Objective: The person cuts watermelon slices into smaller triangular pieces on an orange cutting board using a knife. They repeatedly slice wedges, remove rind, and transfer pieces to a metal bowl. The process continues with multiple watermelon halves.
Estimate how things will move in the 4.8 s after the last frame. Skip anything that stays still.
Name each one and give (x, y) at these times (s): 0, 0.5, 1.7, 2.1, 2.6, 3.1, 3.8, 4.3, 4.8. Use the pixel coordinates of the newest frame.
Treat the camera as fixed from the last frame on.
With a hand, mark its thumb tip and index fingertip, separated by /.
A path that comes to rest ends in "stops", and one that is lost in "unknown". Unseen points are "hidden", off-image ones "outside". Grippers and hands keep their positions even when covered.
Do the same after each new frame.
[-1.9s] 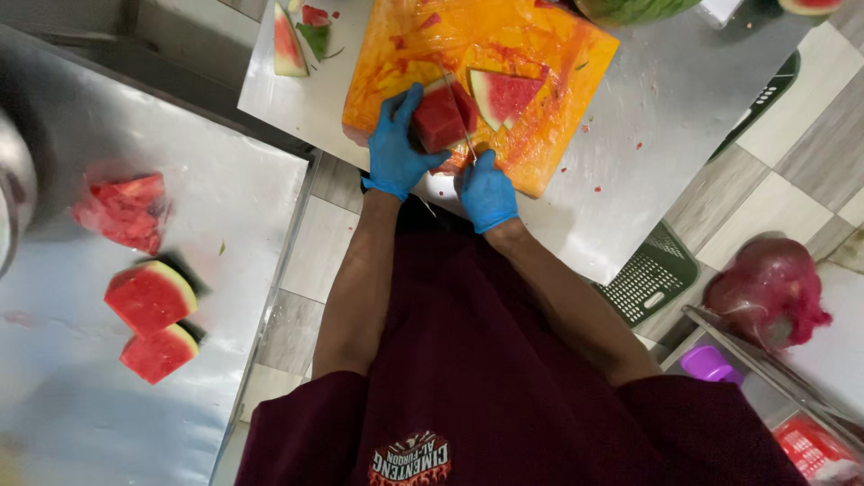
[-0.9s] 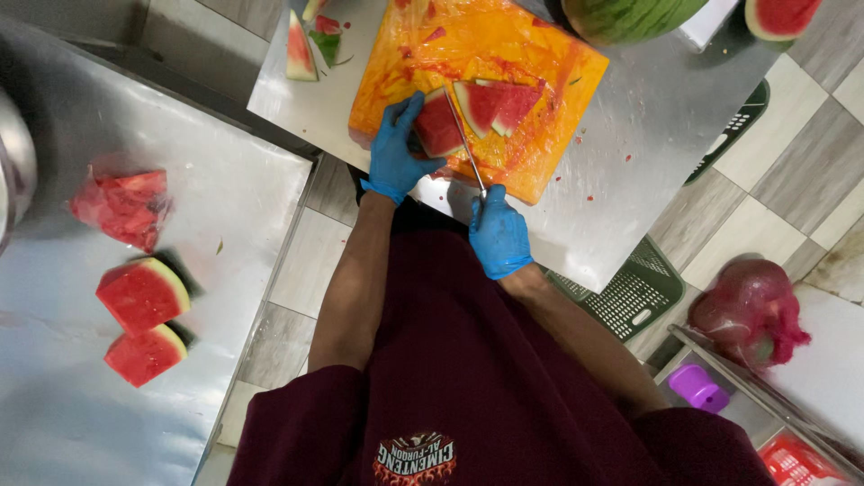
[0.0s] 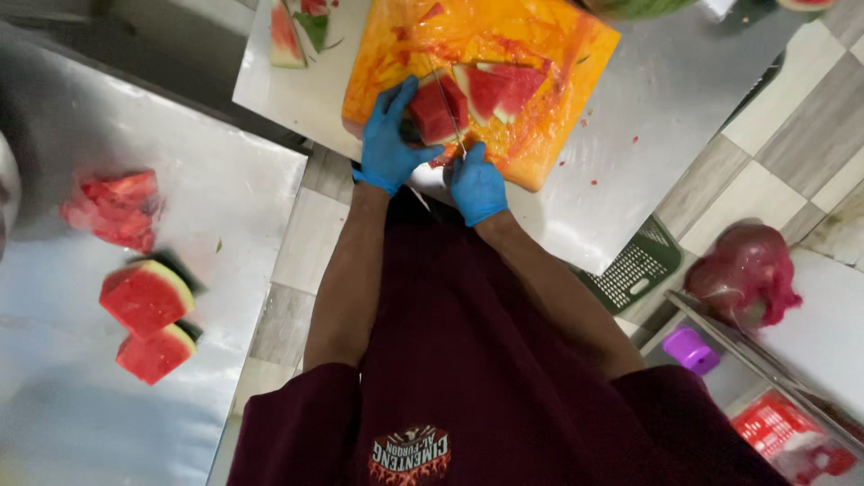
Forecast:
red-handled kitchen knife: (456, 128) (461, 136) (457, 150) (446, 134) (470, 123) (454, 148) (437, 135) (595, 144) (601, 129)
watermelon wedge in triangular slices: (435, 109) (430, 106) (431, 110) (430, 114) (427, 105) (430, 105) (427, 113) (457, 98) (461, 92)
left hand: (439, 147)/(410, 76) (439, 147)/(407, 81) (442, 147)/(409, 87) (435, 149)/(404, 89) (439, 140)/(408, 74) (445, 137)/(411, 77) (442, 143)/(411, 83) (442, 145)/(396, 65) (464, 142)/(424, 54)
right hand: (455, 153)/(475, 147) (470, 186)/(484, 182) (463, 185)/(478, 181) (449, 159)/(467, 149) (475, 177)/(487, 170) (465, 190)/(479, 184) (439, 156)/(453, 150) (571, 177)/(592, 170) (519, 45)/(528, 48)

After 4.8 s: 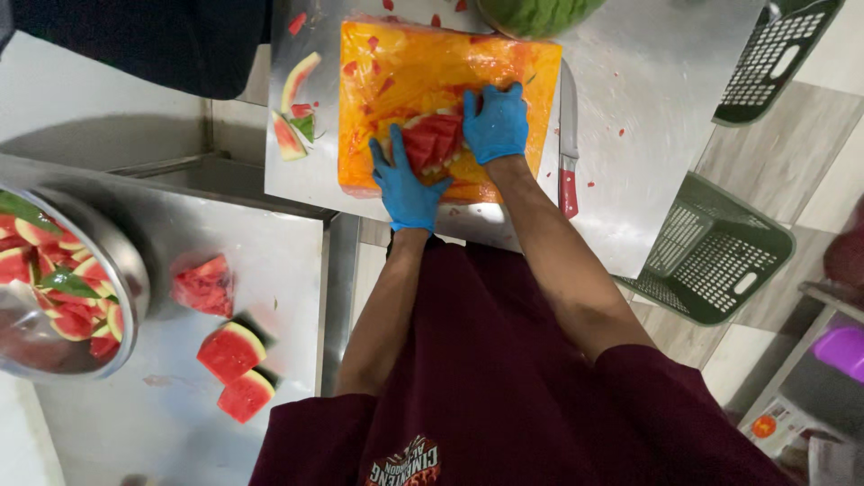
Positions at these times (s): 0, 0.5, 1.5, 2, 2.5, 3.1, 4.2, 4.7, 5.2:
red-handled kitchen knife: (568, 142) (568, 142) (568, 142) (568, 142) (568, 142) (555, 141) (476, 216) (415, 244) (460, 197)
watermelon wedge in triangular slices: (433, 140) (446, 140) (442, 159) (448, 36) outside hidden hidden hidden hidden
watermelon chunk with rind: (246, 396) (246, 396) (246, 396) (246, 396) (246, 396) (246, 396) (246, 396) (271, 382) (348, 225)
left hand: (451, 180)/(390, 122) (451, 182)/(390, 111) (449, 190)/(400, 129) (473, 94)/outside outside (308, 284)/(285, 279) (276, 351)/(270, 377) (302, 365)/(272, 385) (378, 245)/(337, 207)
right hand: (470, 88)/(485, 87) (481, 94)/(492, 111) (477, 148)/(466, 134) (507, 34)/(497, 4) outside (544, 150)/(577, 133) (523, 203)/(544, 197) (480, 225)/(492, 221) (499, 216)/(506, 207)

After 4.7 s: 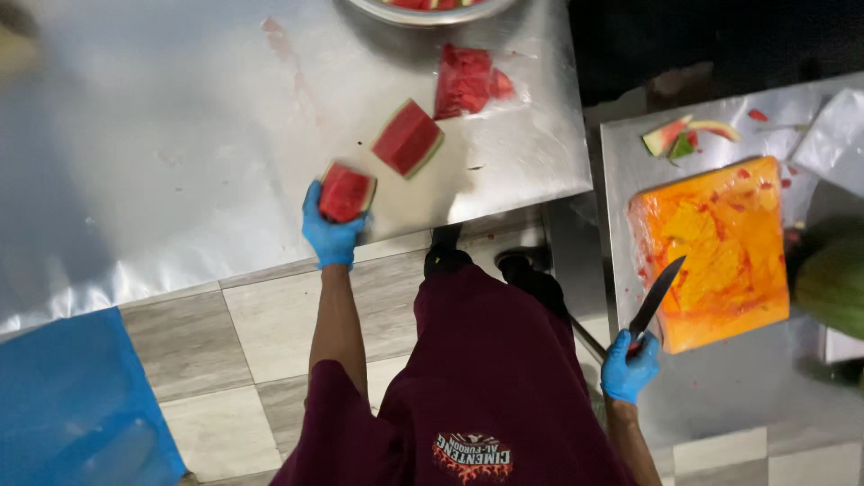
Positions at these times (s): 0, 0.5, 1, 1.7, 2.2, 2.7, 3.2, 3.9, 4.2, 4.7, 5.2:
red-handled kitchen knife: (649, 308) (734, 338) (709, 306) (709, 307) (686, 301) (672, 281) (705, 295) (700, 299) (690, 295) (678, 268) (700, 293)
watermelon chunk with rind: (346, 193) (644, 243) (699, 258) (693, 260) (692, 265) (697, 265) (692, 256) (691, 257) (697, 259) (691, 254) (681, 254)
left hand: (363, 213)/(316, 187) (601, 265)/(615, 211) (640, 267)/(692, 226) (630, 269)/(680, 229) (632, 277)/(677, 234) (634, 283)/(675, 237) (636, 270)/(683, 229) (635, 271)/(682, 230) (640, 272)/(684, 230) (639, 276)/(678, 229) (626, 270)/(673, 224)
right hand: (626, 333)/(631, 340) (660, 350)/(665, 351) (647, 322)/(655, 327) (649, 328)/(657, 333) (632, 323)/(642, 330) (624, 301)/(631, 309) (643, 325)/(648, 332) (642, 326)/(649, 334) (634, 322)/(642, 331) (634, 283)/(645, 290) (637, 320)/(646, 327)

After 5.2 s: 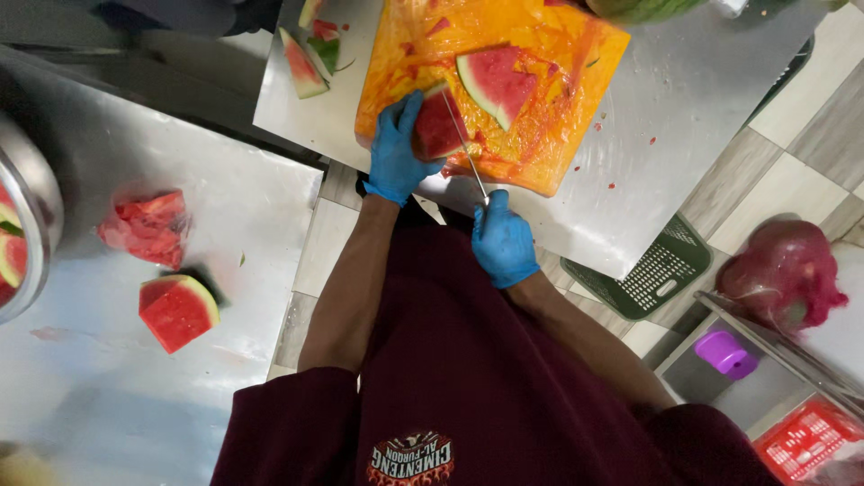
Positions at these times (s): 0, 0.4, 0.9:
red-handled kitchen knife: (471, 159) (471, 156) (458, 120)
right hand: (477, 208)/(491, 203) (476, 198)/(493, 195) (463, 152)/(473, 153)

